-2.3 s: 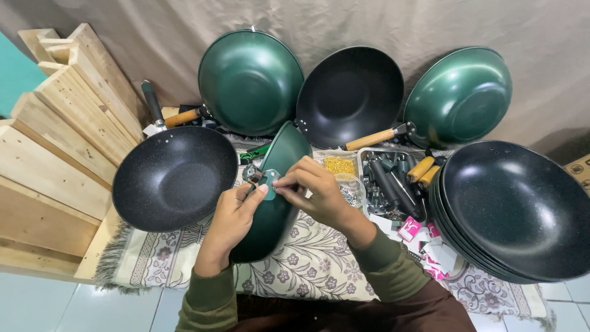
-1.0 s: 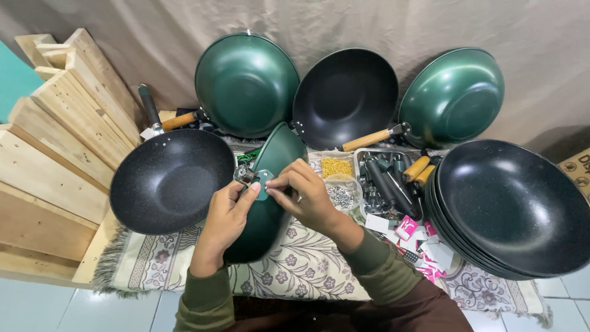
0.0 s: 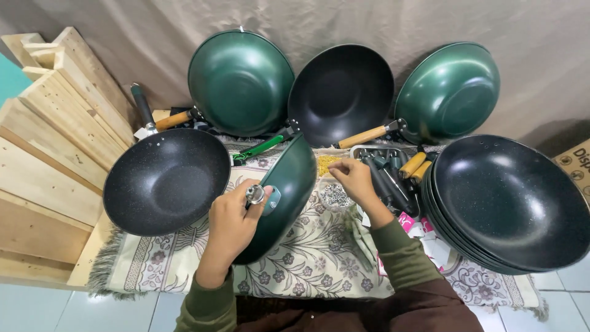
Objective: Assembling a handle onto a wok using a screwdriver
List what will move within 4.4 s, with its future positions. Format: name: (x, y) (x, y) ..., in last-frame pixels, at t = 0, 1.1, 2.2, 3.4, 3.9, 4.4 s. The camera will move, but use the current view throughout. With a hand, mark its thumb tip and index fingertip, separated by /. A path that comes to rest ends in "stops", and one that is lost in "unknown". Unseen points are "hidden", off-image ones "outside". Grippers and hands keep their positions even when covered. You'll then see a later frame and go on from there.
metal handle bracket: (261, 196) (268, 216) (264, 218) (264, 216) (263, 215) (275, 220)
small silver screw: hidden (339, 145) (274, 151) (277, 149) (274, 152) hidden
left hand: (267, 190)/(264, 196) (278, 207)/(276, 216) (277, 211)/(271, 215) (271, 211)/(270, 210) (268, 209)/(267, 215) (279, 218)/(268, 223)
right hand: (331, 170)/(329, 166) (341, 150)/(343, 148) (277, 155)/(278, 147) (281, 152)/(281, 146) (276, 157)/(277, 149) (278, 201)/(275, 204)

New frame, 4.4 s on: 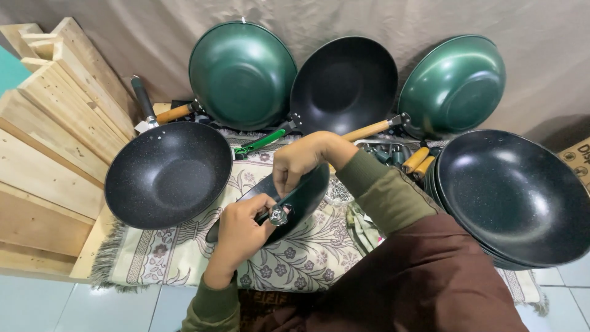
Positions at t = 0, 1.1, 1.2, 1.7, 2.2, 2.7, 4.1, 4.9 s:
green wok with black interior: (281, 201) (277, 199) (278, 199) (285, 186) (283, 186) (280, 185) stops
metal handle bracket: (278, 215) (274, 211) (275, 209) (267, 203) (264, 203) (261, 204) (266, 204) (268, 208)
left hand: (282, 212)/(271, 217) (273, 201)/(279, 205) (278, 201)/(282, 202) (270, 199)/(274, 197) (267, 199)/(271, 197) (263, 198)/(268, 197) (274, 197)/(276, 195) (278, 205)/(281, 199)
right hand: (281, 196)/(278, 199) (283, 197)/(277, 196) (284, 195)/(280, 193) (334, 144)/(335, 136) (336, 184)/(334, 182) (329, 186)/(330, 186) (280, 196)/(281, 197) (280, 197)/(278, 196)

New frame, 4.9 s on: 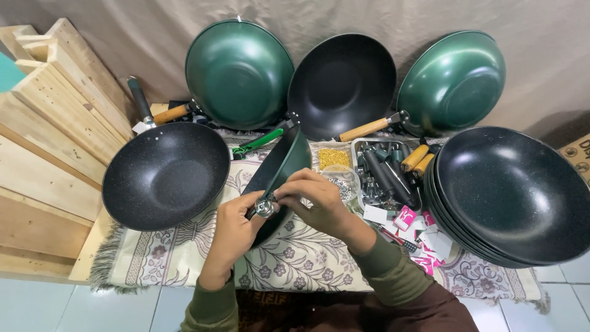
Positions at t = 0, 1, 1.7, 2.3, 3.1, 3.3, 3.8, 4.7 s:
left hand: (275, 203)/(278, 197) (273, 204)/(283, 196) (276, 203)/(281, 196) (277, 201)/(279, 194) (277, 200)/(278, 195) (277, 202)/(279, 196) (275, 201)/(280, 192) (275, 200)/(269, 188)
right hand: (277, 195)/(275, 194) (279, 195)/(282, 195) (282, 194)/(285, 195) (284, 202)/(284, 197) (288, 205)/(287, 202) (287, 192)/(280, 194) stops

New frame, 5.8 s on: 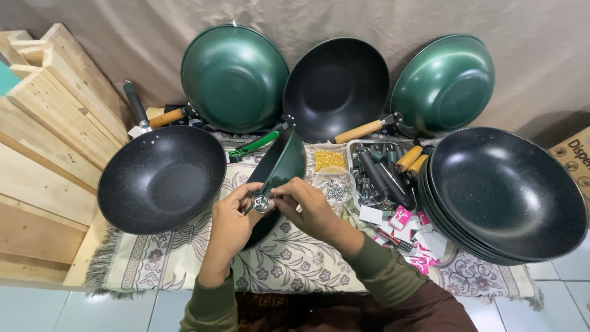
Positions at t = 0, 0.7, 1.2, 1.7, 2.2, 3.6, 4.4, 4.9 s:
metal handle bracket: (261, 203) (263, 203) (261, 202) (266, 202) (277, 189) (281, 183) (275, 177) (276, 177)
left hand: (272, 203)/(267, 190) (273, 205)/(267, 191) (272, 205)/(265, 190) (277, 207)/(265, 189) (258, 202)/(258, 215) (259, 196)/(259, 210) (252, 189)/(253, 206) (250, 187)/(252, 206)
right hand: (274, 200)/(274, 192) (272, 195)/(270, 191) (274, 195)/(274, 192) (267, 192)/(261, 186) (275, 178)/(273, 176) (275, 177)/(269, 179) (328, 179)/(326, 176) (330, 182)/(331, 184)

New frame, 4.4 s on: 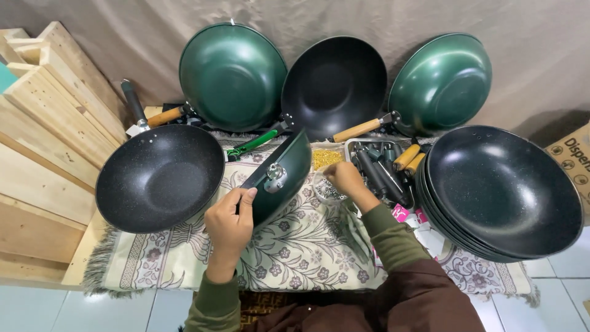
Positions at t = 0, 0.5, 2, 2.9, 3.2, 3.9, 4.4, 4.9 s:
green wok with black interior: (275, 182) (271, 182) (267, 192) (267, 193) (268, 192) (273, 192) (269, 185) (266, 180)
metal handle bracket: (275, 175) (275, 175) (283, 177) (285, 179) (284, 178) (287, 176) (281, 177) (282, 179)
left hand: (251, 187)/(253, 204) (250, 185)/(252, 204) (260, 189)/(256, 205) (262, 191)/(258, 204) (260, 191)/(258, 202) (265, 189)/(269, 189) (264, 191)/(271, 191) (268, 193)/(274, 193)
right hand: (327, 178)/(324, 174) (329, 180)/(330, 183) (260, 181)/(255, 176) (266, 185)/(263, 189) (261, 176)/(249, 182) (284, 176)/(252, 167) (284, 166)/(284, 128) (326, 176)/(323, 174)

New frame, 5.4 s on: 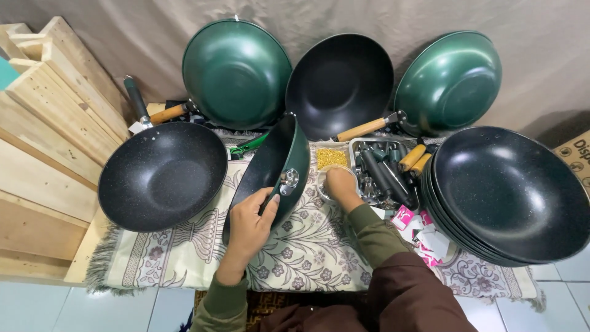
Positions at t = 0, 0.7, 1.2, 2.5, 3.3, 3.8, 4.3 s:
small silver nut: hidden (322, 170) (289, 186) stops
right hand: (328, 181)/(332, 182) (320, 170)/(322, 171) (290, 188)/(290, 188) (290, 190)/(292, 185) (287, 200)/(291, 188) (288, 198)/(292, 191) (289, 189)/(290, 187)

